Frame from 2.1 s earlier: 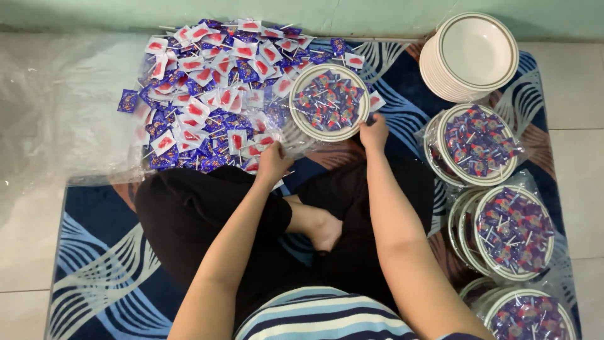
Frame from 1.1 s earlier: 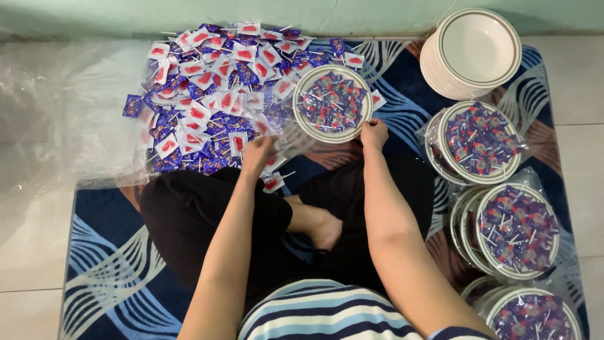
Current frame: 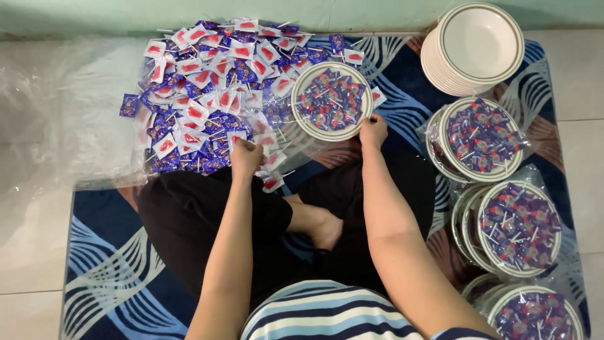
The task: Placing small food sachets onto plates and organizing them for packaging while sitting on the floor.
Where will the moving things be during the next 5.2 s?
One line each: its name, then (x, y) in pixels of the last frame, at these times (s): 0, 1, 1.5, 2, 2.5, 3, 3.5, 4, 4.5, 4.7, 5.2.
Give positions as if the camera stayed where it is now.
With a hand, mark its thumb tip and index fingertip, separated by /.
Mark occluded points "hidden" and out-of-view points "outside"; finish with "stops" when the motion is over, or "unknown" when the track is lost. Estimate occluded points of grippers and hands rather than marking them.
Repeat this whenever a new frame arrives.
cream plate full of lollipops: (332, 101) (324, 99) (291, 98) (262, 75) (275, 98) (288, 101) (297, 89) (333, 117) (467, 109) (506, 118) (493, 129)
clear plastic bag: (311, 117) (308, 122) (288, 128) (270, 109) (275, 102) (287, 99) (297, 92) (334, 113) (471, 107) (513, 118) (497, 127)
left hand: (260, 147)/(255, 148) (244, 126)/(234, 115) (252, 77)/(260, 91) (215, 76)/(232, 82) (226, 82)/(236, 83) (242, 83)/(248, 84) (250, 122)/(255, 136) (287, 80)/(304, 89) (419, 94)/(423, 69) (476, 98)/(472, 80) (448, 115)/(456, 96)
right hand: (365, 118)/(368, 117) (359, 119)/(367, 117) (337, 105)/(343, 99) (317, 151)/(317, 145) (306, 113)/(308, 95) (337, 85)/(342, 72) (345, 81)/(350, 69) (376, 105)/(385, 94) (508, 121)/(511, 124) (545, 145)/(542, 142) (523, 149)/(526, 143)

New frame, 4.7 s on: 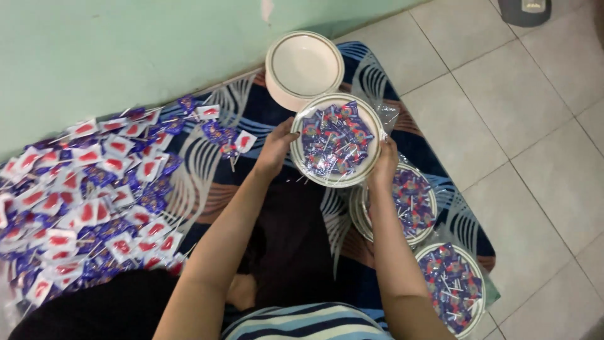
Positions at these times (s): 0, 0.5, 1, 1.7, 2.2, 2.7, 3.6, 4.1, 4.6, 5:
cream plate with striped rim: (306, 64) (306, 64) (304, 64) (296, 70) (200, 183) (189, 203) (179, 207) stops
pile of wrapped lollipops: (90, 198) (90, 198) (90, 198) (90, 198) (90, 198) (90, 198) (109, 201) (108, 200) (133, 188) (142, 182)
left hand: (305, 133)/(300, 115) (306, 143)/(306, 123) (290, 106)/(272, 92) (263, 94)/(255, 89) (173, 211)/(169, 213) (165, 226)/(164, 226) (32, 214)/(2, 222) (46, 199)/(12, 202) (92, 191)/(60, 179) (129, 176)/(101, 156)
right hand: (383, 140)/(381, 137) (379, 141)/(381, 135) (345, 86)/(355, 76) (329, 79)/(343, 67) (243, 178)/(247, 163) (229, 192)/(232, 179) (152, 154)/(154, 124) (111, 191)/(73, 154) (156, 167)/(142, 139) (200, 143)/(190, 125)

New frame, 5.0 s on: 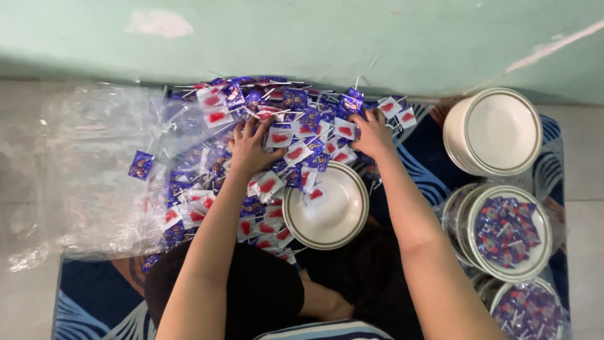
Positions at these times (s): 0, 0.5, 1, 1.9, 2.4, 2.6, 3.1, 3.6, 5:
clear plastic bag: hidden (190, 135) (190, 135) (142, 154) (109, 180) (111, 189) (130, 185) (145, 173) (169, 172)
purple wrapped lollipop: (142, 165) (142, 165) (142, 165) (142, 165) (142, 165) (142, 165) (142, 165) (142, 165) (93, 146)
pile of wrapped lollipops: (278, 151) (293, 149) (274, 152) stops
left hand: (289, 153)/(272, 119) (305, 144)/(288, 113) (219, 156)/(236, 141) (148, 146)/(151, 140) (86, 226)/(74, 224) (111, 242)/(86, 227) (95, 216)/(103, 203) (113, 189)/(112, 184) (125, 180)/(110, 159)
right hand: (351, 144)/(350, 120) (373, 147)/(382, 120) (303, 134)/(303, 116) (288, 146)/(292, 125) stops

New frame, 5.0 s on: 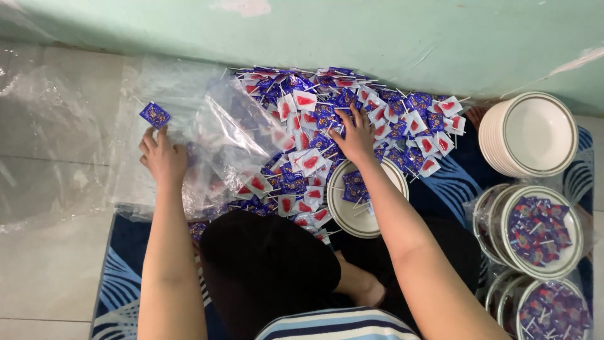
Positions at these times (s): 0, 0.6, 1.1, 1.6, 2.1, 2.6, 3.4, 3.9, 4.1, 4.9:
purple wrapped lollipop: (155, 115) (177, 126) hidden hidden hidden hidden hidden hidden hidden hidden
pile of wrapped lollipops: (313, 135) (313, 135) (313, 135) (329, 135) (325, 134) (338, 132) (361, 131) (359, 134) (360, 133) (353, 133)
left hand: (176, 151)/(165, 130) (186, 136)/(173, 122) (179, 142)/(173, 116) (323, 138)/(325, 100) (322, 161)/(310, 114) (361, 149)/(358, 116) (383, 137)/(395, 123) (326, 175)/(338, 160) (328, 165)/(336, 150) (321, 201)/(334, 161)
right hand: (331, 130)/(336, 110) (330, 130)/(335, 109) (341, 131)/(339, 123) (332, 145)/(339, 119) (338, 144)/(324, 112) (392, 143)/(389, 114) (409, 166)/(418, 147) (372, 206)/(371, 183) (381, 194)/(382, 183) (388, 160)/(386, 155)

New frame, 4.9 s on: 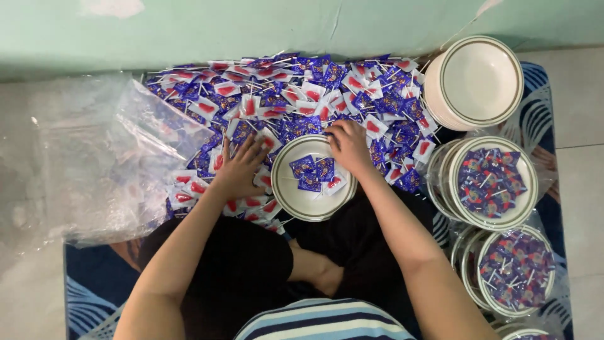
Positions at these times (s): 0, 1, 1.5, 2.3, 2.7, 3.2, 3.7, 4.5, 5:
pile of wrapped lollipops: (288, 115) (282, 113) (286, 113) (286, 114) (284, 114) (281, 112) (283, 106) (279, 112) (281, 105)
left hand: (266, 191)/(271, 149) (264, 133)/(266, 96) (253, 119)/(259, 95) (258, 201)/(261, 157) (258, 180)/(248, 147) (244, 178)/(248, 147) (250, 133)/(243, 113) (265, 186)/(278, 166) (265, 141)/(270, 130)
right hand: (328, 137)/(325, 132) (306, 138)/(284, 105) (320, 109)/(324, 82) (329, 163)/(331, 143) (344, 147)/(338, 135) (336, 152)/(331, 133) (326, 119)/(326, 100) (339, 180)/(325, 153) (311, 136)/(308, 126)

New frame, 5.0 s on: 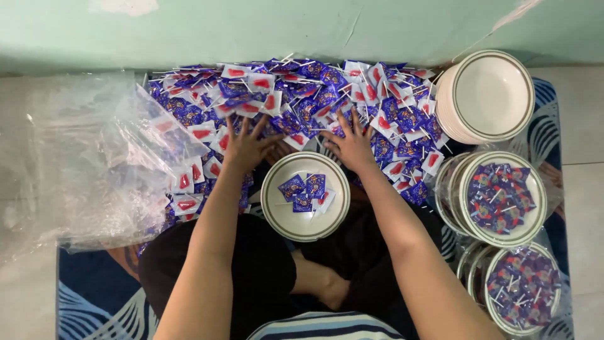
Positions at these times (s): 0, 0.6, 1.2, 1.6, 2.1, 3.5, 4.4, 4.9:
cream plate with striped rim: (305, 196) (305, 196) (301, 171) stops
clear plastic bag: (143, 153) (143, 153) (143, 153) (143, 153) (169, 154) (299, 170) (288, 140) (261, 121)
left hand: (276, 148)/(281, 137) (263, 182)/(259, 177) (260, 189)/(257, 172) (231, 182)/(233, 171) (193, 169)/(194, 167) (269, 207)/(288, 204) (252, 207)/(269, 208) (252, 180)/(244, 172)
right hand: (323, 144)/(320, 134) (359, 179)/(357, 172) (345, 186)/(351, 157) (347, 185)/(351, 165) (344, 191)/(344, 179) (330, 183)/(340, 186) (333, 148)/(336, 137) (318, 169)/(329, 162)

